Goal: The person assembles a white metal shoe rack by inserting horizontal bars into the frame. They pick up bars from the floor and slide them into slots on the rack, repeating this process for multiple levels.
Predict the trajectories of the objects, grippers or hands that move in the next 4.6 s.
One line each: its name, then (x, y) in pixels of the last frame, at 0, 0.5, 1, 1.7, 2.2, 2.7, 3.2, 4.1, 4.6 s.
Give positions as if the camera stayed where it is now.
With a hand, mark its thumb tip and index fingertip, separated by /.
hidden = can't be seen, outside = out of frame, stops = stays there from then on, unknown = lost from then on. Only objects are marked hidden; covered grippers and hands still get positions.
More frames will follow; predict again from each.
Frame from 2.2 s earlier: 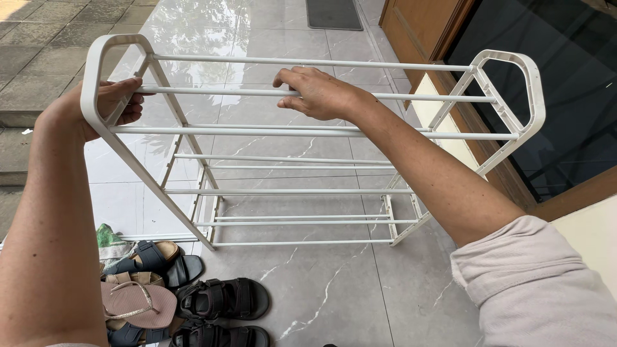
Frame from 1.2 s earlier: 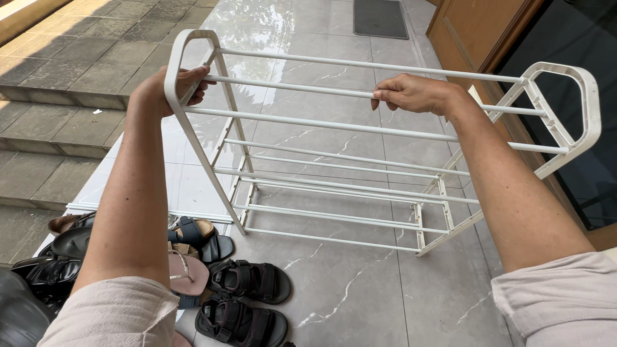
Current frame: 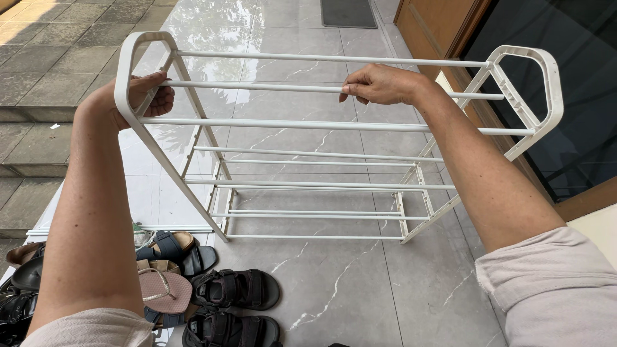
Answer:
right hand: (342, 92)/(347, 103) (436, 103)/(437, 98) (478, 94)/(493, 72) (513, 89)/(513, 87) (513, 85)/(509, 91) (511, 88)/(511, 93) (517, 91)/(512, 93) (518, 84)/(510, 91) (511, 83)/(503, 87)

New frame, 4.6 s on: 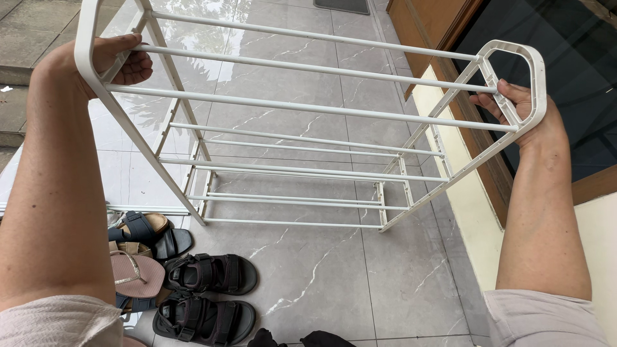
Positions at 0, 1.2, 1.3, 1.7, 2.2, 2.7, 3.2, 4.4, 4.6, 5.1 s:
white metal shoe rack: (303, 138) (306, 136) (303, 136) (303, 136) (304, 137) (306, 136) (321, 134) (308, 132) stops
white metal bar: hidden (298, 181) (298, 181) (298, 181) (298, 181) (298, 181) (298, 181) (295, 178) (292, 171) (298, 162)
left hand: (137, 34)/(143, 51) (141, 45)/(143, 56) (141, 43)/(139, 54) (141, 42)/(139, 54) (141, 40)/(140, 52) (103, 22)/(133, 56) (129, 135)/(143, 136) (191, 164)/(192, 167) (194, 163)/(192, 166) (197, 163)/(200, 167)
right hand: (500, 79)/(492, 83) (487, 88)/(483, 88) (486, 89)/(482, 89) (490, 84)/(486, 85) (491, 83)/(485, 86) (511, 76)/(487, 88) (473, 175)/(472, 182) (275, 191)/(275, 183) (269, 179)/(273, 179) (272, 174)/(270, 176)

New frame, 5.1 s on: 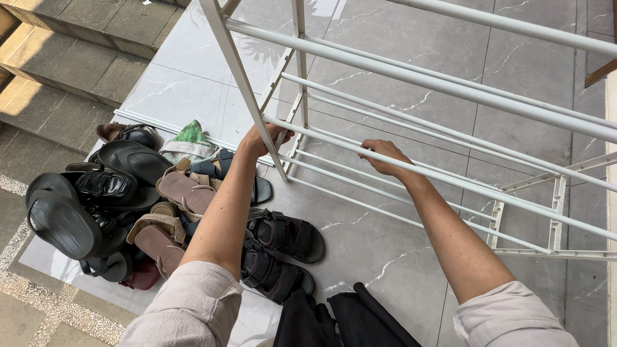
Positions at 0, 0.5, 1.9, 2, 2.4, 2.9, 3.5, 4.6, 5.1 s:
white metal shoe rack: (429, 120) (426, 123) (424, 126) (425, 126) (425, 124) (423, 126) (432, 127) (444, 121) (444, 121)
white metal bar: (410, 162) (411, 164) (414, 166) (414, 166) (414, 164) (414, 165) (413, 163) (416, 178) (416, 178)
left hand: (289, 125)/(290, 130) (286, 125)/(291, 129) (285, 122)/(286, 127) (285, 122)/(286, 127) (286, 122)/(288, 129) (286, 122)/(289, 130) (286, 122)/(289, 129) (276, 199)/(260, 182) (242, 215)/(229, 194)
right hand: (365, 156)/(362, 158) (365, 155)/(363, 155) (360, 152)/(360, 152) (359, 152)/(359, 151) (355, 152)/(357, 156) (354, 154)/(356, 155) (359, 155)/(358, 146) (360, 210)/(358, 200) (311, 233)/(310, 224)

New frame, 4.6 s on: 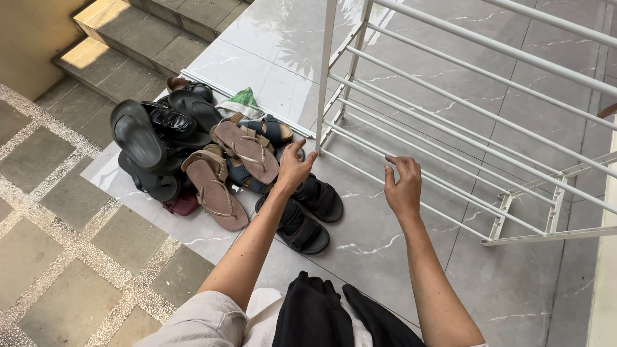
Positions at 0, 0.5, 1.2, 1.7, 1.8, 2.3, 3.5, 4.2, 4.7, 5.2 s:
bundle of white metal bars: (246, 102) (246, 102) (246, 102) (246, 102) (246, 102) (255, 116) (262, 104) (273, 124) (329, 184) (385, 225)
left hand: (315, 153)/(302, 140) (286, 161)/(276, 145) (271, 163)/(262, 129) (264, 177)/(263, 136) (264, 177)/(262, 135) (264, 181)/(262, 143) (264, 180)/(263, 144) (263, 113)/(258, 118) (309, 155)/(313, 159) (366, 204)/(364, 205)
right hand: (387, 167)/(387, 159) (341, 184)/(341, 176) (300, 175)/(301, 170) (283, 149)/(284, 146) (286, 142)/(286, 139) (286, 138)/(290, 130) (276, 125)/(284, 125) (307, 171)/(314, 174) (354, 218)/(358, 213) (376, 229)/(387, 235)

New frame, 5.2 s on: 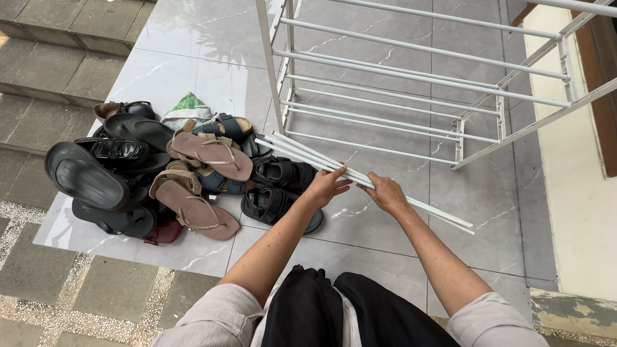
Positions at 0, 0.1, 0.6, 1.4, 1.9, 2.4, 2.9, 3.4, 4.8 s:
white metal shoe rack: (410, 67) (410, 67) (410, 67) (410, 67) (410, 67) (410, 67) (410, 67) (410, 67) (383, 97)
bundle of white metal bars: (364, 180) (376, 182) (382, 189) (366, 183) (362, 183) (362, 191) stops
white metal bar: hidden hidden hidden hidden hidden (372, 175) (408, 180) (420, 170) (384, 153)
left hand: (343, 167)/(340, 170) (349, 179)/(340, 175) (314, 208)/(315, 188) (308, 177)/(314, 171) (311, 172)/(312, 167) (310, 169)/(315, 161) (327, 159)/(335, 148) (287, 119)/(280, 104) (276, 126)/(273, 130)
right hand: (359, 186)/(370, 188) (367, 185)/(380, 187) (365, 188)/(375, 184) (354, 189)/(360, 178) (358, 178)/(360, 173) (365, 171)/(365, 168) (366, 168)/(364, 160) (387, 160)/(384, 151) (350, 143)/(347, 138)

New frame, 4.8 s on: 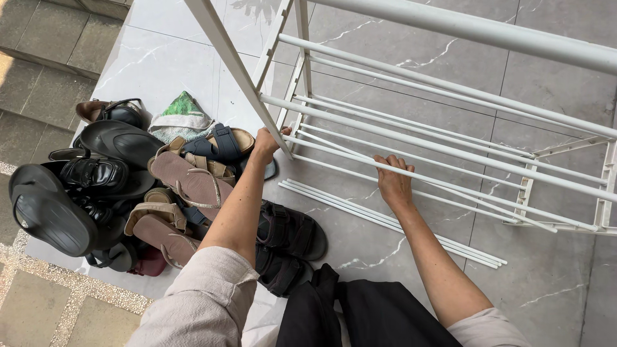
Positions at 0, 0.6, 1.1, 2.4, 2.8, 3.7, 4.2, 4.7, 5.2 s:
white metal shoe rack: (434, 106) (418, 98) (435, 90) (417, 105) (425, 98) (457, 105) (457, 105) (454, 96) (456, 95)
white metal bar: (419, 178) (421, 157) (412, 148) (403, 153) (409, 147) (421, 181) stops
white metal bar: hidden hidden hidden hidden hidden (403, 219) (438, 228) (404, 229) (404, 231)
left hand: (290, 130)/(288, 132) (290, 130)/(290, 128) (289, 124)/(290, 127) (286, 130)/(288, 131) (271, 124)/(273, 125) (312, 193)/(308, 182) (258, 137)/(261, 134) (274, 112)/(277, 109) (284, 113)/(283, 107)
right hand: (376, 166)/(374, 159) (374, 157)/(369, 152) (373, 152)/(370, 147) (369, 156)/(369, 151) (380, 165)/(381, 156) (388, 212)/(384, 208) (413, 228)/(406, 210) (408, 238)/(420, 228) (410, 238)/(425, 229)

